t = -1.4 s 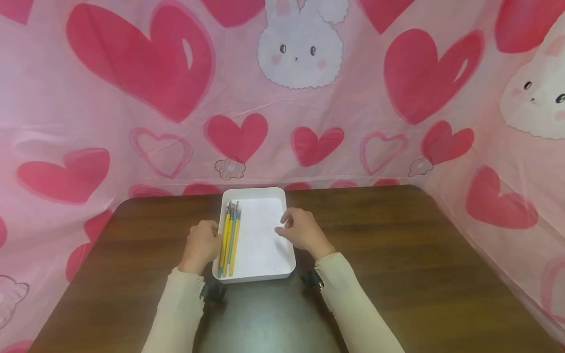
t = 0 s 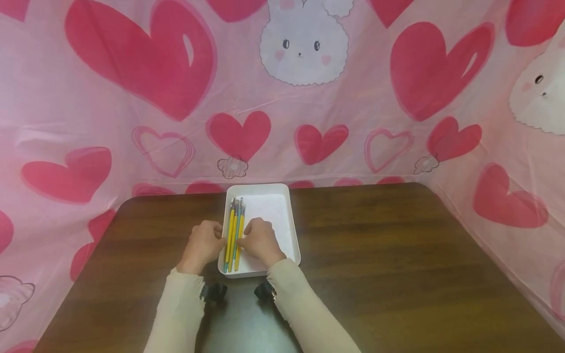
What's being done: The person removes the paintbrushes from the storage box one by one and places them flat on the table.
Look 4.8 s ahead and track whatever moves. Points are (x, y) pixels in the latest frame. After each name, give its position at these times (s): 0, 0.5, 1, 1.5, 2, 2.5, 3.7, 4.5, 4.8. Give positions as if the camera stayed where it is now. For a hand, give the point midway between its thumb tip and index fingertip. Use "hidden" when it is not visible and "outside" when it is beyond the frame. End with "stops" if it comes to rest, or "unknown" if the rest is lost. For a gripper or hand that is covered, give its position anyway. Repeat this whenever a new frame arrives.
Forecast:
yellow paintbrush: (239, 236) (242, 235) (246, 236) (254, 232) (269, 224) (283, 220) (310, 223) stops
right hand: (239, 240) (238, 247) (245, 250) (255, 241) (269, 233) (284, 226) (313, 232) (313, 233) (312, 226)

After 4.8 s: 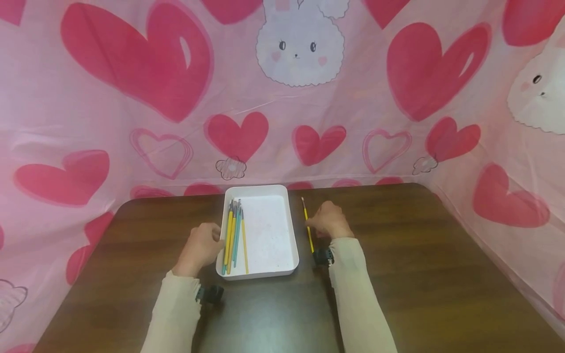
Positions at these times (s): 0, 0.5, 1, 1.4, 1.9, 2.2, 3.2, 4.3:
yellow paintbrush: (245, 238) (245, 238) (245, 238) (245, 238) (245, 238) (244, 236) (252, 235) (275, 221)
right hand: (310, 226) (288, 216) (260, 223) (245, 231) (243, 244) (243, 249) (251, 246) (277, 228)

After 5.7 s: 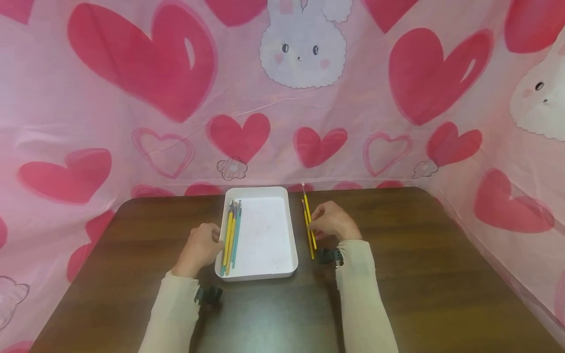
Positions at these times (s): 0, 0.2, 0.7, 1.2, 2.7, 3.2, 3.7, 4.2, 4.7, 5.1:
yellow paintbrush: (310, 218) (314, 217) (323, 219) (325, 223) (326, 227) stops
right hand: (311, 227) (316, 227) (325, 231) (327, 235) (326, 225) (293, 207) (267, 214) (250, 224) (237, 237) (227, 250)

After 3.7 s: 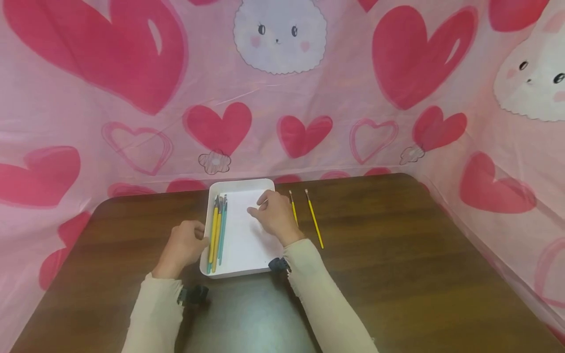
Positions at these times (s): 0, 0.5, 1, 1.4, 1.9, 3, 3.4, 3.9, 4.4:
teal paintbrush: (222, 230) (222, 230) (222, 230) (222, 230) (223, 230) (232, 234) (240, 233) (251, 226) (262, 218)
right hand: (252, 208) (234, 220) (222, 234) (211, 247) (212, 249) (235, 243) (239, 240) (251, 230) (261, 220)

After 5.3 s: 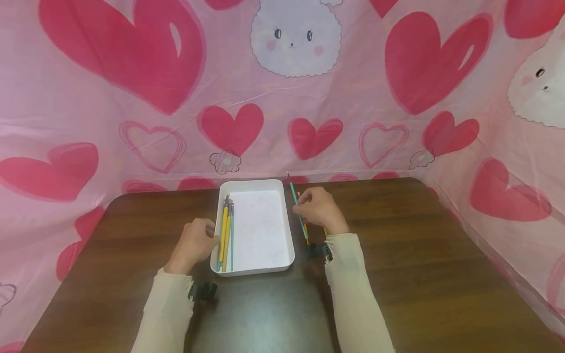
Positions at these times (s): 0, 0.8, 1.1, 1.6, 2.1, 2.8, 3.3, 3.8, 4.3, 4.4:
teal paintbrush: (298, 208) (318, 206) (324, 209) (333, 213) (335, 215) (335, 218) (330, 219) stops
right hand: (296, 208) (320, 206) (326, 209) (335, 214) (342, 218) (342, 220) (335, 208) (297, 202) (246, 228) (241, 229)

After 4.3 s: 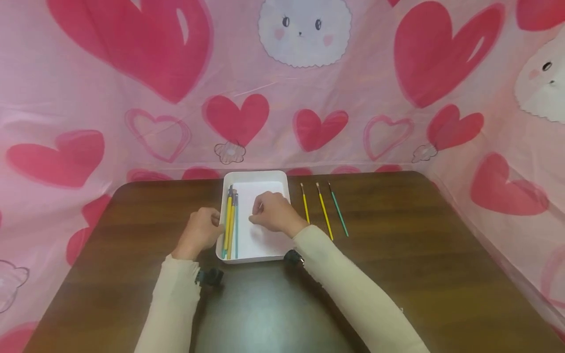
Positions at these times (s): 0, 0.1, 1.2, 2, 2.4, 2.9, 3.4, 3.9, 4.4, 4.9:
teal paintbrush: (237, 226) (237, 226) (235, 226) (244, 219) (255, 207) (274, 206) (306, 209) (326, 205) (339, 203) (348, 205)
right hand: (251, 219) (246, 220) (228, 211) (238, 213) (249, 204) (269, 202) (302, 203) (323, 198) (338, 198) (348, 199)

